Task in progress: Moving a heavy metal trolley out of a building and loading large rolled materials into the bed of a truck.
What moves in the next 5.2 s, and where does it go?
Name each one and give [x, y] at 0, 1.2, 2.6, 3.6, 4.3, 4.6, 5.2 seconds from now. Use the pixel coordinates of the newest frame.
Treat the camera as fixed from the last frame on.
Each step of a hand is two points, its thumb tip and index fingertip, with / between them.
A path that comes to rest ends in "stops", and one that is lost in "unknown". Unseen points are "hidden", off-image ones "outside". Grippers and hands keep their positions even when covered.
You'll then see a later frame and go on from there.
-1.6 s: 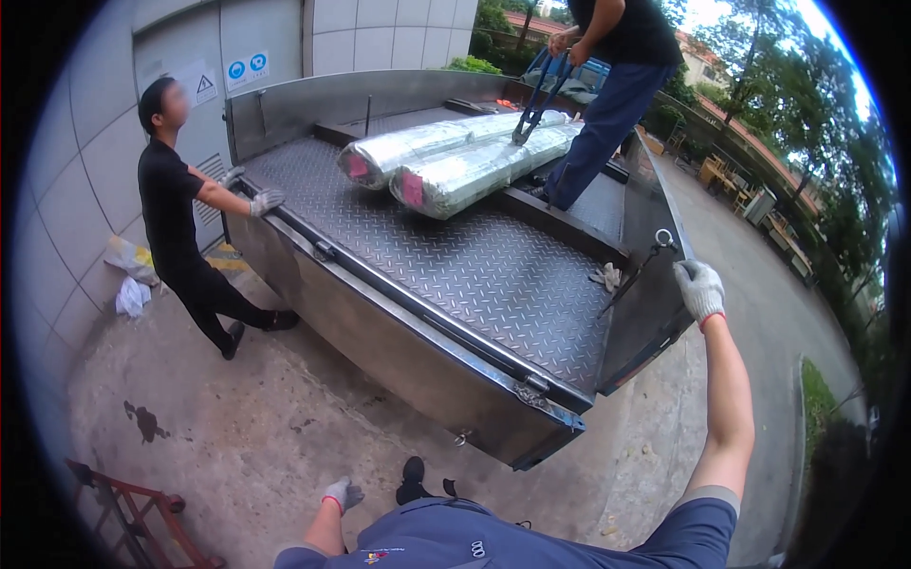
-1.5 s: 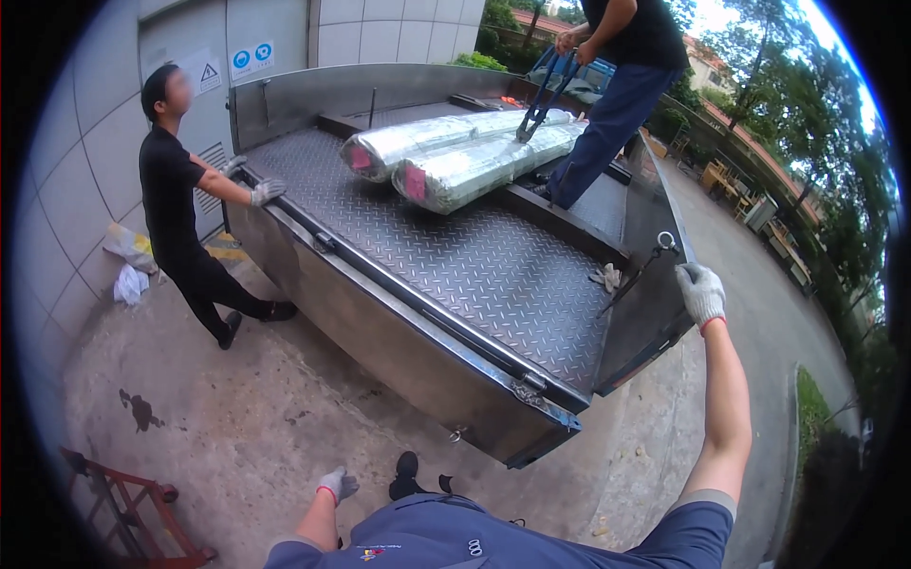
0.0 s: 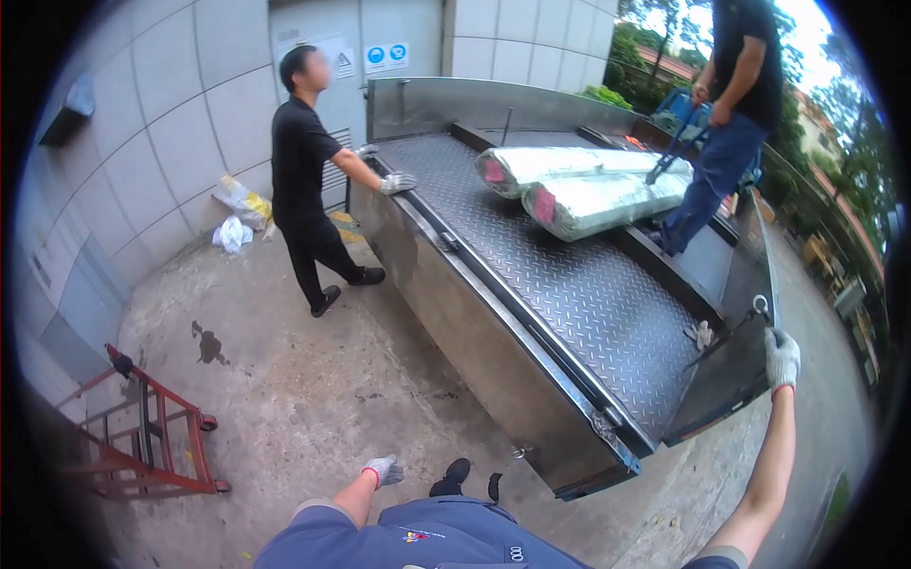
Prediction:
left hand: [395, 454]/[399, 461] [397, 448]/[400, 455] [390, 461]/[392, 464] [365, 232]/[361, 230] [453, 336]/[457, 342] [388, 473]/[395, 480] [415, 426]/[418, 436]
right hand: [769, 332]/[772, 332] [760, 310]/[763, 311] [768, 323]/[769, 325] stops

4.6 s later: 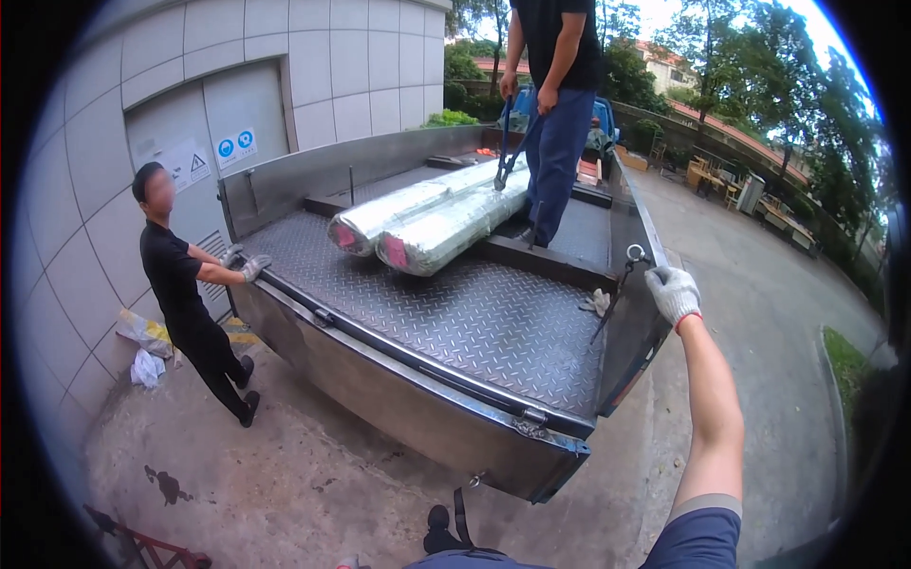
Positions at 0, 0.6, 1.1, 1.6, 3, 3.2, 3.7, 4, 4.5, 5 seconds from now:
left hand: [360, 548]/[371, 552] [363, 499]/[372, 506] [349, 522]/[362, 528] [361, 518]/[373, 527] [355, 526]/[366, 533] [358, 517]/[368, 526] [353, 515]/[361, 522] stops
right hand: [647, 274]/[651, 275] [650, 278]/[655, 277] [655, 269]/[658, 266] [647, 300]/[654, 285] [647, 304]/[657, 294] [653, 299]/[660, 290] [636, 287]/[645, 277] [637, 287]/[646, 277] [639, 285]/[647, 275] [643, 280]/[652, 271]

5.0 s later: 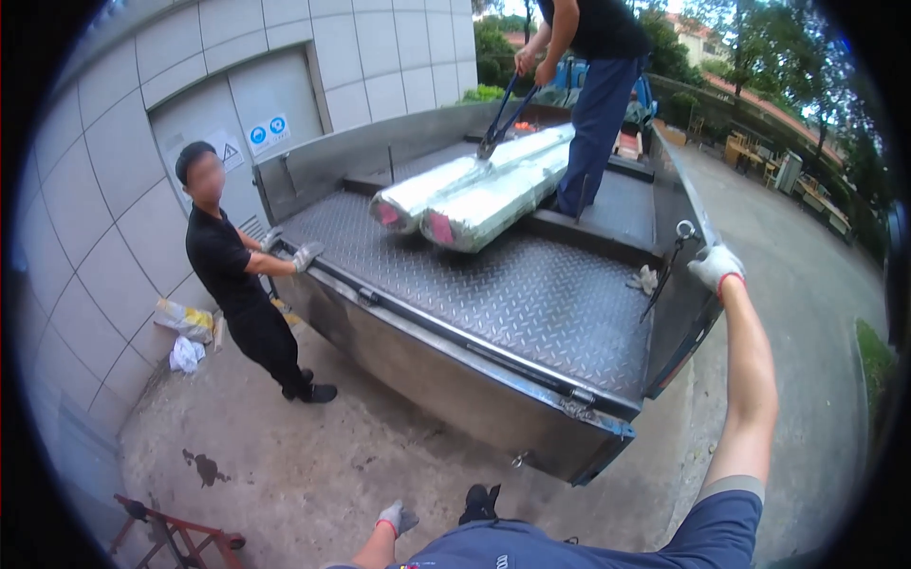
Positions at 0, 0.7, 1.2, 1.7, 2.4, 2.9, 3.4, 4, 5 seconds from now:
left hand: [400, 499]/[405, 506] [401, 494]/[420, 500] [399, 499]/[406, 506] [397, 506]/[404, 512] [401, 513]/[408, 521] [400, 522]/[408, 529] [399, 515]/[414, 525] [383, 457]/[397, 468] [395, 306]/[398, 307]
right hand: [693, 267]/[702, 258] [693, 277]/[703, 266] [703, 267]/[717, 254] [706, 268]/[721, 253] [718, 264]/[720, 259] [719, 261]/[720, 262] [704, 262]/[709, 256] [679, 254]/[694, 240] [682, 253]/[701, 249]

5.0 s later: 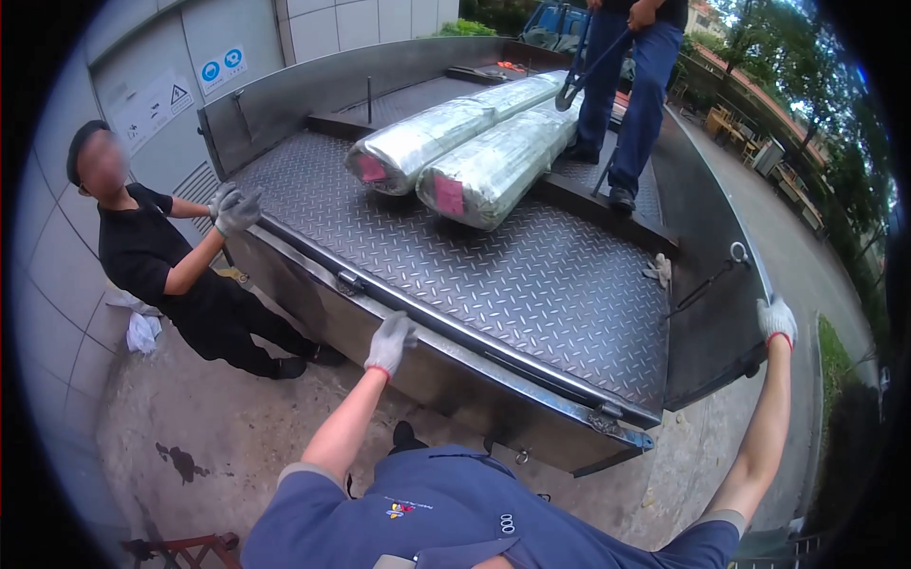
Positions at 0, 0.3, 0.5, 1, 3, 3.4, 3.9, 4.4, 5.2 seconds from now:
left hand: [405, 319]/[406, 313] [441, 246]/[437, 238] [475, 205]/[467, 186] [498, 159]/[492, 146] [502, 155]/[495, 150] stops
right hand: [762, 300]/[774, 296] [761, 290]/[775, 296] [761, 285]/[776, 293] [758, 275]/[771, 284] [750, 281]/[767, 287] stops

